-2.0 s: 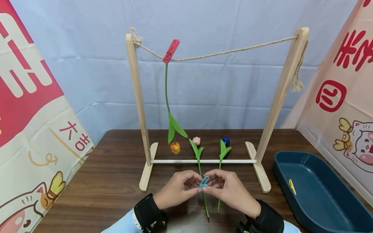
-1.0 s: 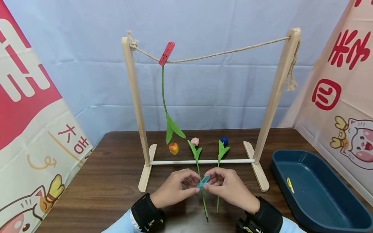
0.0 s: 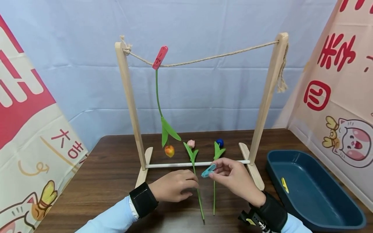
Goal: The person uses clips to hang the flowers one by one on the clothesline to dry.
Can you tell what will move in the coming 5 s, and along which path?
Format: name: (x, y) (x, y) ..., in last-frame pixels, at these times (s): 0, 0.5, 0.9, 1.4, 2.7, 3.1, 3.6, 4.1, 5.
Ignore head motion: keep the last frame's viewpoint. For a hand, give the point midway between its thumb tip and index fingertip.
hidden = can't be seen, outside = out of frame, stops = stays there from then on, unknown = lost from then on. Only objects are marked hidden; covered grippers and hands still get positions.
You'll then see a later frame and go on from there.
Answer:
light blue clothespin: (209, 171) (210, 170) (209, 171) (209, 171) (223, 155) (222, 156) (221, 157) (219, 158) (218, 159)
pink tulip with green stem: (195, 173) (195, 173) (195, 174) (195, 173) (200, 164) (194, 147) (197, 135) (199, 129) (197, 121)
left hand: (199, 191) (202, 187) (203, 187) (203, 187) (207, 165) (207, 149) (206, 134) (207, 124) (204, 107)
right hand: (215, 171) (216, 170) (215, 170) (215, 171) (228, 156) (227, 156) (226, 156) stops

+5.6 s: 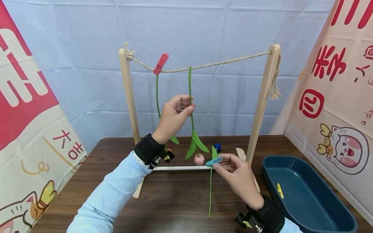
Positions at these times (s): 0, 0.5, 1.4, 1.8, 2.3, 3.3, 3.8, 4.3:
light blue clothespin: (214, 161) (213, 161) (221, 142) (223, 118) (211, 80) (194, 59) (190, 63) (188, 66)
right hand: (220, 161) (219, 161) (229, 143) (232, 120) (222, 78) (204, 54) (199, 56) (197, 60)

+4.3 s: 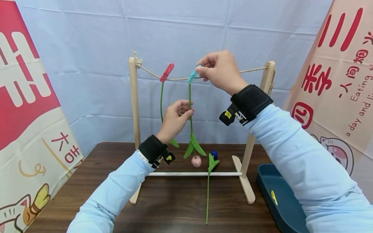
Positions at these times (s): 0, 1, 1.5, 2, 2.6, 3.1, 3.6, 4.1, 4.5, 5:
left hand: (197, 107) (196, 109) (192, 109) (188, 111) (190, 120) (191, 127) (191, 133) (193, 141) (195, 149) (197, 157)
right hand: (201, 70) (200, 70) (208, 69) (216, 74) (220, 95) (217, 110) (216, 125) (214, 137) (214, 145) (214, 155)

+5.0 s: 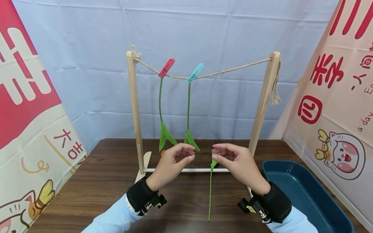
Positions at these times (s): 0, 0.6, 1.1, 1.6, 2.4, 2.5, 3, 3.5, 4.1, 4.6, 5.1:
left hand: (199, 154) (200, 161) (201, 169) (202, 182) (200, 193) stops
right hand: (217, 152) (217, 164) (216, 177) (217, 184) (216, 190) (215, 190) (214, 192) (215, 191) (218, 188) (244, 177) (271, 167)

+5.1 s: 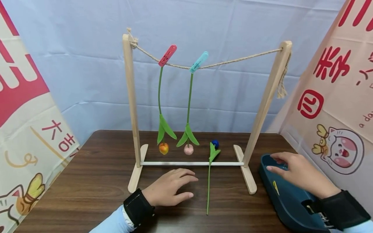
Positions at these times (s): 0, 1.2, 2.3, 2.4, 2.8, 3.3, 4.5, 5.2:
yellow clothespin: (276, 188) (276, 188) hidden hidden (280, 190) (279, 175) (231, 176) (211, 179)
right hand: (272, 163) (280, 184) (277, 180) (277, 179) (281, 181) (278, 173) (231, 176) (211, 180)

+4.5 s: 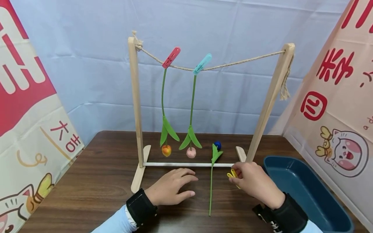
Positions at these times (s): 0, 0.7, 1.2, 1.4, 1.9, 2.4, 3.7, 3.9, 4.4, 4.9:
yellow clothespin: (234, 177) (213, 180) (209, 183) (208, 182) (204, 175) (200, 174) (197, 174) (197, 175) (197, 181) (197, 182)
right hand: (234, 177) (214, 181) (210, 184) (209, 183) (205, 174) (202, 172) (201, 173) (201, 173) (201, 181) (201, 184)

